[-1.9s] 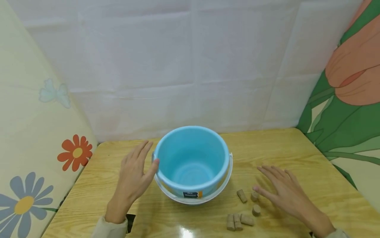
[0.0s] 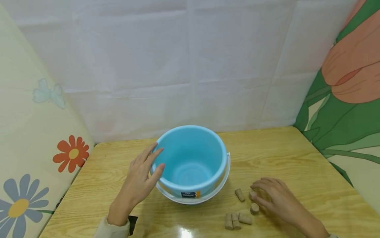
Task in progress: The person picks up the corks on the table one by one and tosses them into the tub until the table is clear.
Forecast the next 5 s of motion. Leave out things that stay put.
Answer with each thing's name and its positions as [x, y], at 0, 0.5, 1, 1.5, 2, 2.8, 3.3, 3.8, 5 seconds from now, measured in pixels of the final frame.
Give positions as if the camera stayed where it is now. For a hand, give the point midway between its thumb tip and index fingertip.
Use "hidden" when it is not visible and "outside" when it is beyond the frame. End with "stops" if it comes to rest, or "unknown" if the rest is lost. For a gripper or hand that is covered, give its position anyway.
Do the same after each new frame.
tan cork: [253, 195] [253, 195] [254, 192] [254, 179] [251, 174] [247, 166] [240, 161] [234, 157] [216, 158]
right hand: [253, 195] [254, 196] [256, 191] [258, 181] [255, 175] [250, 167] [247, 163] [240, 160] [221, 159]

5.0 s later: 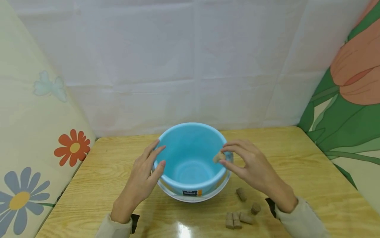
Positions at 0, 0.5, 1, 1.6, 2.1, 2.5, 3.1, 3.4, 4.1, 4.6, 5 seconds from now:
tan cork: [219, 157] [218, 159] [182, 166] stops
right hand: [224, 159] [222, 158] [222, 158] [231, 156] [240, 161] [244, 165] [249, 175] [250, 181] [250, 191] [250, 196] [250, 199]

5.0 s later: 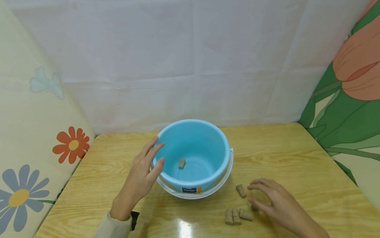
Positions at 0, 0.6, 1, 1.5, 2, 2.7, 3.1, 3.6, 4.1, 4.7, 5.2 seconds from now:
tan cork: [254, 208] [254, 208] [254, 208] [254, 208] [256, 204] [254, 202] [251, 199] [250, 192] [248, 182] [244, 169] [240, 162]
right hand: [250, 197] [252, 201] [253, 204] [253, 205] [254, 207] [253, 202] [252, 199] [252, 192] [249, 183] [249, 172] [245, 164]

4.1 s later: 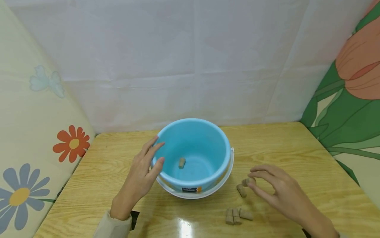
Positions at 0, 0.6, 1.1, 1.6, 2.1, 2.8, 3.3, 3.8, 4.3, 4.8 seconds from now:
tan cork: [248, 182] [245, 170] [240, 162] [236, 156] [230, 153] [222, 154] [218, 156] [217, 159] [203, 177] hidden
right hand: [250, 183] [250, 172] [246, 164] [242, 157] [235, 153] [225, 154] [219, 156] stops

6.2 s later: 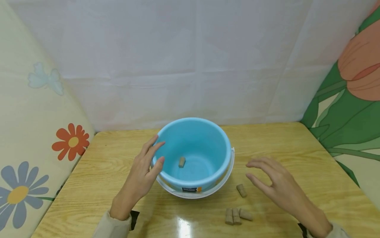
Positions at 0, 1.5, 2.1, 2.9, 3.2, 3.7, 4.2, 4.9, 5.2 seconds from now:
tan cork: [242, 190] [242, 190] [242, 190] [241, 190] [242, 190] [242, 187] [243, 180] [246, 167] [246, 163]
right hand: [250, 173] [248, 188] [244, 190] [243, 192] [243, 192] [244, 188] [245, 182] [250, 169] [251, 165]

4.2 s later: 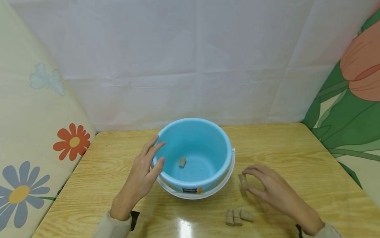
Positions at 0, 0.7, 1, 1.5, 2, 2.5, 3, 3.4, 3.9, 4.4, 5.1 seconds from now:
tan cork: [243, 181] [246, 168] [246, 164] [247, 157] [240, 156] [231, 155] [223, 155] [220, 154] [216, 154] [217, 154] [189, 163]
right hand: [246, 182] [251, 169] [251, 165] [251, 158] [245, 157] [235, 157] [225, 157] [223, 156] [219, 156] [220, 156] [227, 157]

